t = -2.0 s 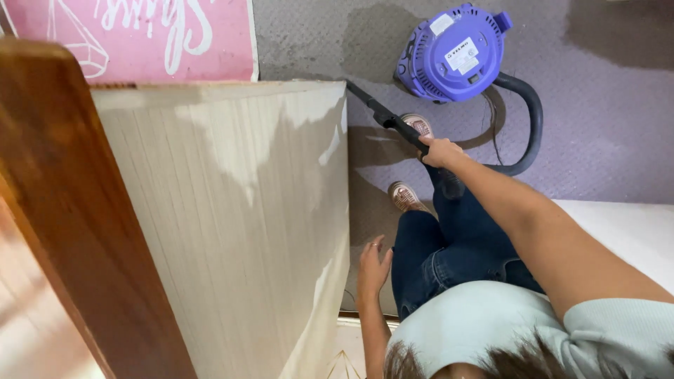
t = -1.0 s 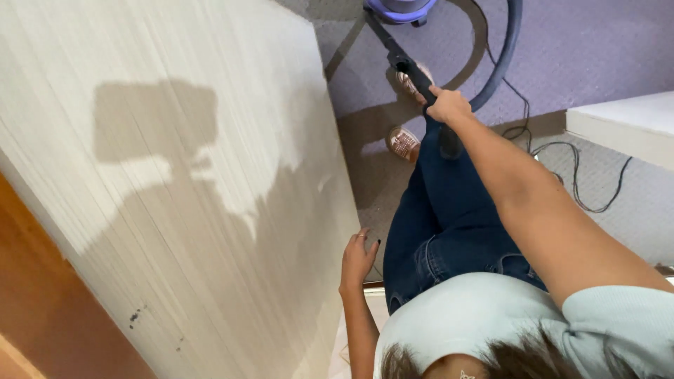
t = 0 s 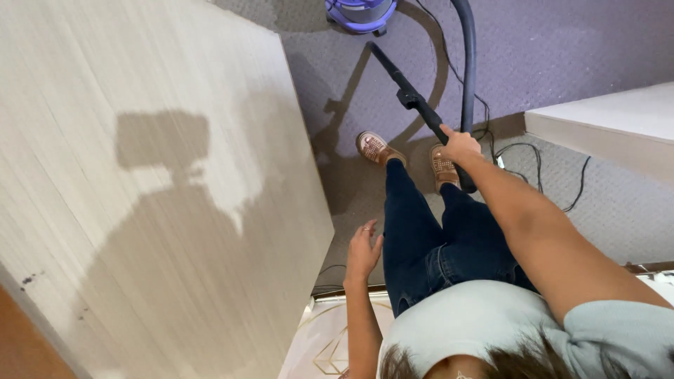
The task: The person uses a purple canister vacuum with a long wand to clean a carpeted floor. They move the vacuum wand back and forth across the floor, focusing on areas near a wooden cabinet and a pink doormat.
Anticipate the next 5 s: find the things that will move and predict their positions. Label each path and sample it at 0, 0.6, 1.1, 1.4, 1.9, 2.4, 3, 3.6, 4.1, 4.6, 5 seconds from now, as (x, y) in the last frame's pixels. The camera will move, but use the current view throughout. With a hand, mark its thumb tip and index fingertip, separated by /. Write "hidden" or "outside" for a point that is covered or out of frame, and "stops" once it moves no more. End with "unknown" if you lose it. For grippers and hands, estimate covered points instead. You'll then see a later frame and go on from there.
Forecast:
black vacuum wand with hose: (414, 99) (440, 117) (436, 130) (411, 155) (355, 103) (351, 134) (381, 201) (379, 187) (383, 215) (386, 208) (404, 250)
left hand: (382, 237)/(376, 221) (424, 257)/(415, 244) (429, 270)/(419, 256) (427, 272)/(417, 260) (423, 287)/(414, 274) (412, 295)/(407, 284) (416, 295)/(407, 282) (426, 286)/(417, 272) (426, 301)/(417, 289) (428, 329)/(419, 317) (432, 328)/(423, 317)
right hand: (441, 148)/(440, 128) (468, 167)/(466, 144) (476, 174)/(468, 151) (460, 185)/(447, 167) (402, 133)/(390, 112) (395, 159)/(382, 140) (420, 209)/(406, 203) (419, 199)/(404, 192) (424, 226)/(409, 219) (435, 219)/(419, 206) (449, 250)/(433, 242)

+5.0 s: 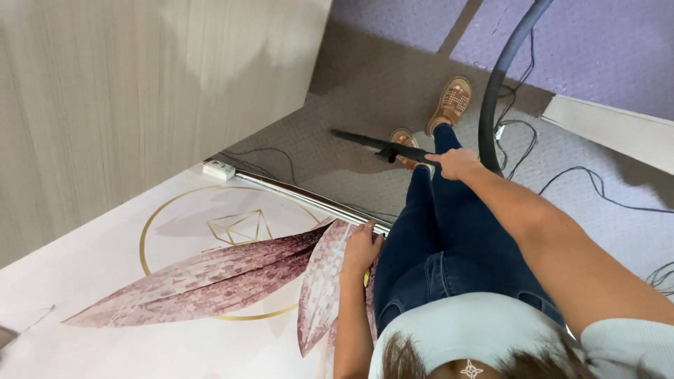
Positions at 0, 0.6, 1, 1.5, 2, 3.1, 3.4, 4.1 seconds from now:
black vacuum wand with hose: (392, 148) (441, 79) (515, 29) (501, 37) outside outside outside outside
left hand: (382, 236)/(377, 222) (394, 235)/(391, 219) (403, 221)/(401, 205) (441, 167)/(436, 152) (518, 130)/(513, 114) (616, 10)/outside outside outside
right hand: (444, 169)/(428, 156) (483, 133)/(477, 110) (530, 105)/(538, 76) (529, 109)/(526, 82) (546, 77)/(552, 52) outside outside outside

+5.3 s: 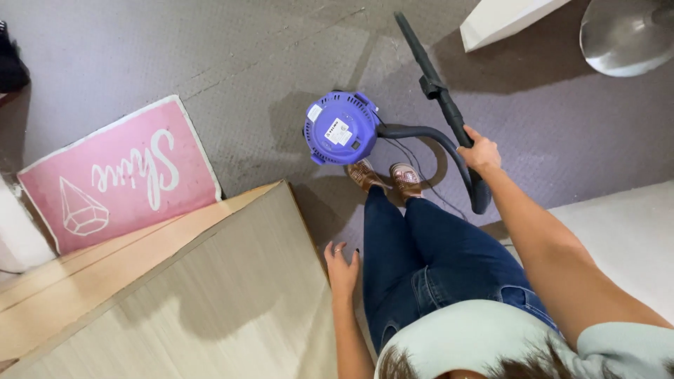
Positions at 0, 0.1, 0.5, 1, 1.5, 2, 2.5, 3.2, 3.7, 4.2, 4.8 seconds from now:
black vacuum wand with hose: (435, 87) (435, 83) (448, 39) (430, 12) (435, 49) (446, 102) (456, 124) (447, 152) (442, 177) (374, 181) (354, 221)
purple canister vacuum: (341, 128) (337, 110) (330, 55) (339, 60) stops
left hand: (356, 252)/(345, 244) (351, 248)/(340, 239) (355, 233)/(343, 223) (357, 258)/(349, 249) (361, 262)/(355, 252) (382, 272)/(374, 261) (371, 300)/(365, 287) (364, 335)/(358, 322) (373, 336)/(366, 322) (370, 339)/(359, 322) (366, 342)/(353, 323)
right hand: (456, 151)/(462, 129) (458, 143)/(465, 121) (462, 104)/(472, 82) (443, 67)/(449, 48) (439, 101)/(449, 80) (450, 160)/(458, 142) (458, 178)/(468, 161) (446, 202)/(455, 184) (451, 254)/(461, 231) (417, 223)/(410, 205) (397, 248)/(389, 231)

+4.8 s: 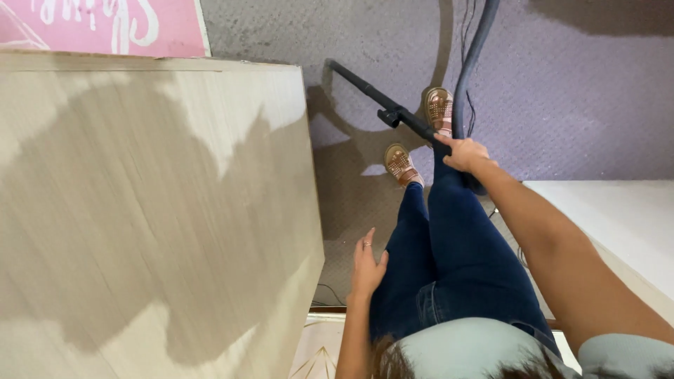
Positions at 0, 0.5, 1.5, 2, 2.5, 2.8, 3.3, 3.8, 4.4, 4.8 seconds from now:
black vacuum wand with hose: (397, 113) (413, 32) outside outside outside outside outside outside outside outside
left hand: (385, 253)/(373, 228) (372, 225)/(357, 204) outside outside outside outside outside outside outside outside
right hand: (444, 156)/(436, 136) (461, 94)/(457, 64) outside outside outside outside outside outside outside outside

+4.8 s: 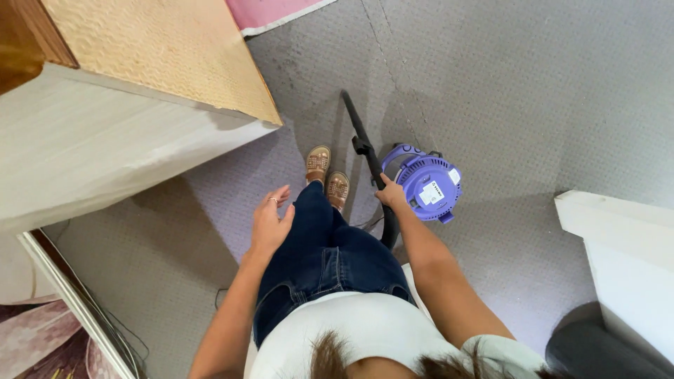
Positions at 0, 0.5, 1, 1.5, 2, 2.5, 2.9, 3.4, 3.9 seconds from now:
black vacuum wand with hose: (364, 145) (385, 146) (377, 172) (381, 147) (347, 31) (313, 28) (284, 56) (286, 69) (313, 98)
left hand: (292, 205)/(287, 187) (281, 209)/(277, 191) (282, 210)/(281, 196) (265, 201)/(263, 190) (229, 175)/(228, 164) (195, 135)/(192, 126) (195, 146)/(190, 139) (223, 150)/(216, 145) (242, 188)/(244, 180)
right hand: (375, 192)/(382, 174) (384, 191)/(395, 177) (383, 221)/(392, 203) (384, 197)/(395, 181) (347, 83)/(361, 69) (313, 78)/(325, 65) (303, 104)/(309, 87) (319, 104)/(317, 88) (343, 136)/(342, 120)

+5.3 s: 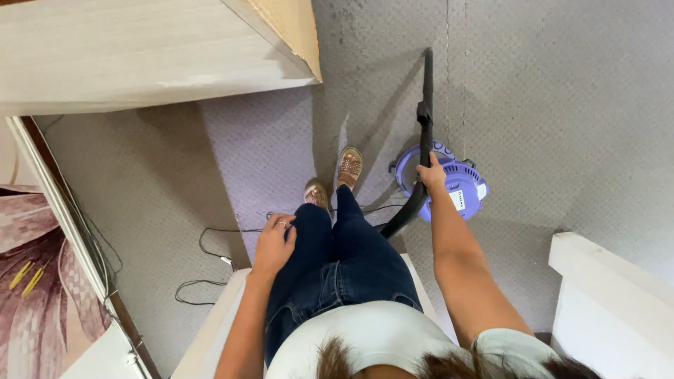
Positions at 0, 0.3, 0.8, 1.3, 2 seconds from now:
black vacuum wand with hose: (427, 114) (380, 123) (341, 163) (378, 172) (388, 186)
left hand: (292, 229)/(295, 220) (284, 247)/(285, 237) (266, 273)/(271, 265) (269, 276)/(271, 267) (280, 269)/(283, 259)
right hand: (417, 166)/(430, 152) (382, 179)/(391, 160) (359, 213)/(364, 194) (374, 223)/(385, 207) (375, 236)/(390, 221)

